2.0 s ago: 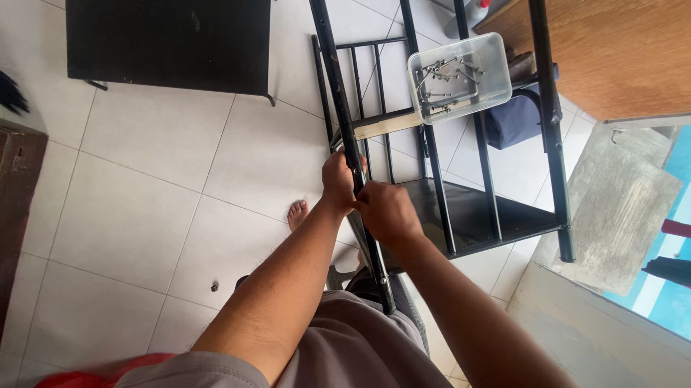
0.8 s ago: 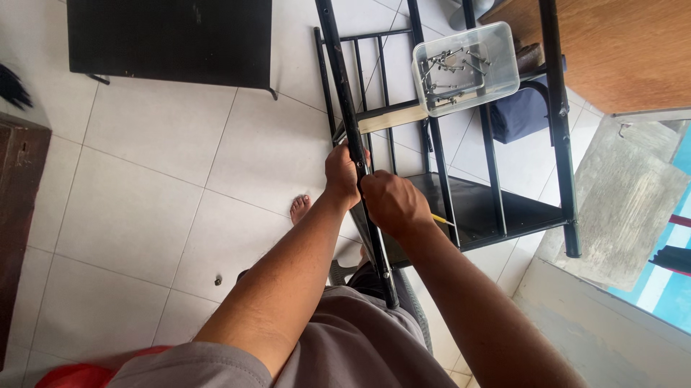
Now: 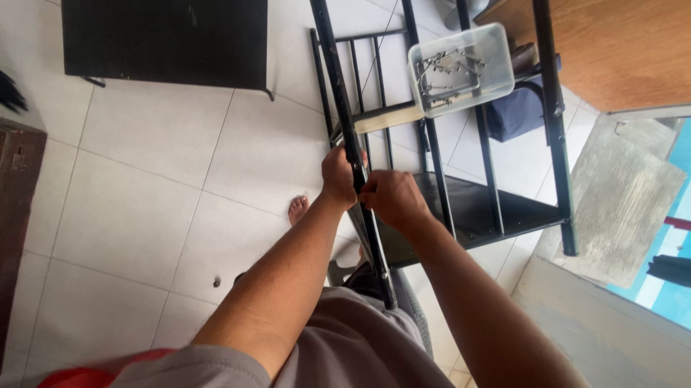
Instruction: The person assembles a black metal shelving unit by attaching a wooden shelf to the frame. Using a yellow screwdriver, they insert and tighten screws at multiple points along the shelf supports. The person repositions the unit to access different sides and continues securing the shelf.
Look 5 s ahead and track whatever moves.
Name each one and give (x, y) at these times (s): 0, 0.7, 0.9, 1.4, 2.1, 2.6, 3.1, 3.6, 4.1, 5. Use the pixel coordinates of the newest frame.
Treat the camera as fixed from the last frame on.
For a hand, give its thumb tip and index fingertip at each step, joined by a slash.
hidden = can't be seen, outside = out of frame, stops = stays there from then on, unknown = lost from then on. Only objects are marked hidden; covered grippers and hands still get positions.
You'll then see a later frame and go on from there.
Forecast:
yellow screwdriver: (414, 225) (398, 231) (396, 231) (396, 231) (395, 232) hidden hidden hidden (440, 270) hidden
long metal screw: hidden hidden hidden hidden hidden hidden hidden hidden (376, 198) (409, 197)
left hand: (349, 143)/(356, 152) (339, 153)/(345, 163) (344, 177)/(350, 187) (355, 182)/(356, 183) (354, 185)/(360, 187) (352, 185)/(361, 188) (357, 184)/(361, 181) (330, 173)/(337, 171) (368, 178)/(382, 181) (402, 188)/(415, 183)
right hand: (364, 198)/(366, 194) (361, 191)/(368, 191) (357, 189)/(358, 192) (358, 190)/(359, 192) (358, 192)/(364, 190) (359, 196)/(371, 196) (361, 188)/(368, 191) (368, 183)/(375, 182) (386, 202)/(390, 195) (410, 205)/(418, 195)

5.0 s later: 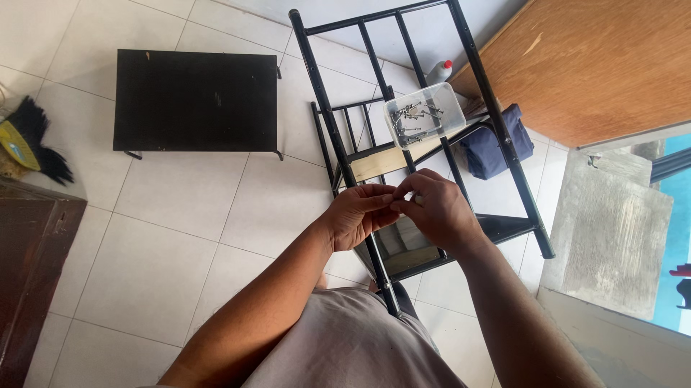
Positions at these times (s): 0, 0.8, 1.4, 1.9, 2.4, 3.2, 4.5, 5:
yellow screwdriver: hidden hidden hidden hidden hidden (432, 257) (419, 236) (414, 221)
long metal screw: (392, 200) (395, 199) (392, 197) (387, 200) (385, 197) (382, 191) hidden hidden
left hand: (387, 196)/(397, 192) (388, 195)/(397, 192) (387, 192)/(395, 189) (382, 194)/(385, 189) (379, 191)/(384, 187) (363, 188)/(367, 183) (354, 217)/(359, 211) (355, 213)/(358, 211)
right hand: (393, 203)/(398, 197) (399, 199)/(399, 198) (396, 197)/(397, 195) (393, 203)/(396, 200) (392, 201)/(396, 197) (395, 195)/(393, 190) (361, 213)/(368, 214) (359, 218)/(360, 214)

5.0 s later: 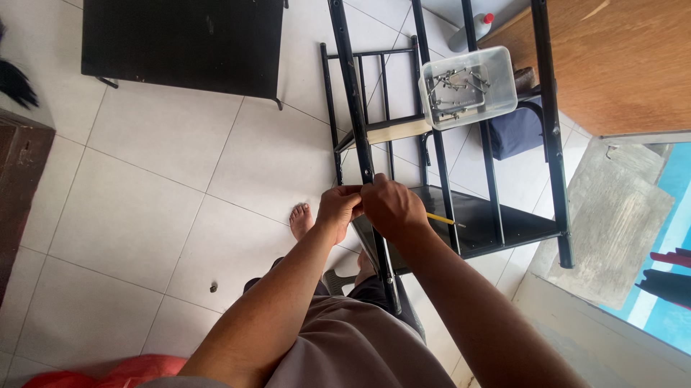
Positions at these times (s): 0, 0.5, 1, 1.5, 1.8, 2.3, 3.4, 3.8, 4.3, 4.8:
yellow screwdriver: (434, 217) (439, 238) (418, 240) (399, 240) (399, 241) (399, 241) (398, 243) (400, 240) stops
left hand: (364, 192)/(367, 189) (365, 191)/(367, 191) (363, 193)/(367, 190) (363, 192)/(370, 194) (357, 194)/(365, 192) (364, 195)/(371, 194) (366, 192)/(370, 190) (364, 192)/(367, 188) (353, 190)/(358, 199) (337, 198)/(339, 188)
right hand: (371, 203)/(372, 199) (366, 204)/(373, 200) (369, 197)/(372, 201) (369, 197)/(387, 188) (367, 197)/(373, 195) (366, 199)/(375, 199) (368, 199)/(376, 199) (367, 196)/(369, 197) stops

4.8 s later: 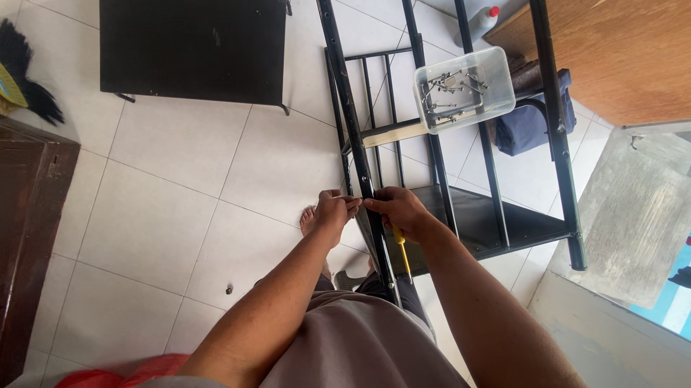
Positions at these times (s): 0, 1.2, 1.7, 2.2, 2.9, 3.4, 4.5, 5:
yellow screwdriver: (401, 241) (399, 244) (398, 244) (399, 245) (407, 238) (392, 211) (374, 218) (375, 218)
left hand: (338, 203)/(341, 194) (358, 195)/(358, 201) (361, 199)/(364, 197) (361, 198)/(366, 196) (358, 186)/(366, 195) (370, 186)/(370, 196) stops
right hand: (365, 201)/(367, 203) (366, 201)/(369, 203) (366, 201)/(369, 203) (366, 203)/(370, 201) (410, 211)/(412, 206) (392, 218)/(401, 202) (385, 227)/(380, 222) (376, 218)/(397, 212)

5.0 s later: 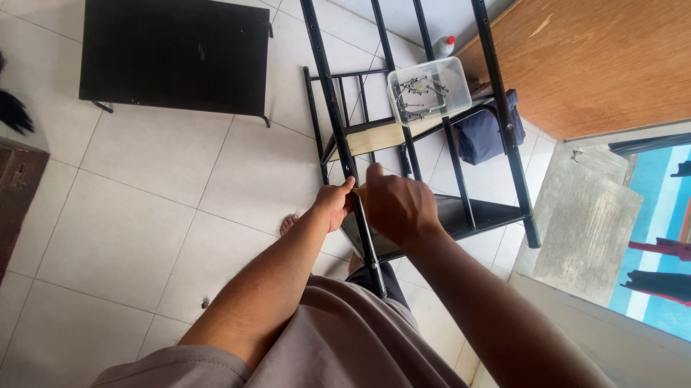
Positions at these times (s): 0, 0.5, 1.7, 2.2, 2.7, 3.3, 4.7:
right hand: (363, 189)/(380, 184) (368, 188)/(381, 173) (366, 189)/(387, 175) (364, 183)/(378, 167) (361, 191)/(380, 182) (367, 193)/(395, 188) (380, 193)/(387, 177)

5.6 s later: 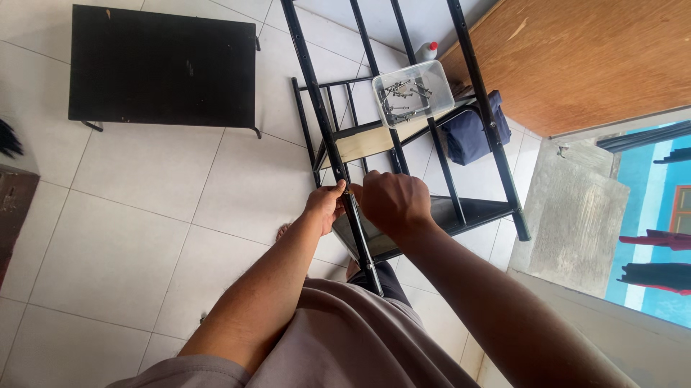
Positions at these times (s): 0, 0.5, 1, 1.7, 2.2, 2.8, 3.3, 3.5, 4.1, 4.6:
right hand: (355, 193)/(380, 200) (355, 196)/(388, 215) (361, 181)/(387, 192) (363, 190)/(374, 174) (362, 182)/(374, 174) (355, 189)/(387, 195) (354, 193)/(378, 186) (355, 192)/(374, 182) (357, 193)/(383, 196) (356, 197)/(378, 181)

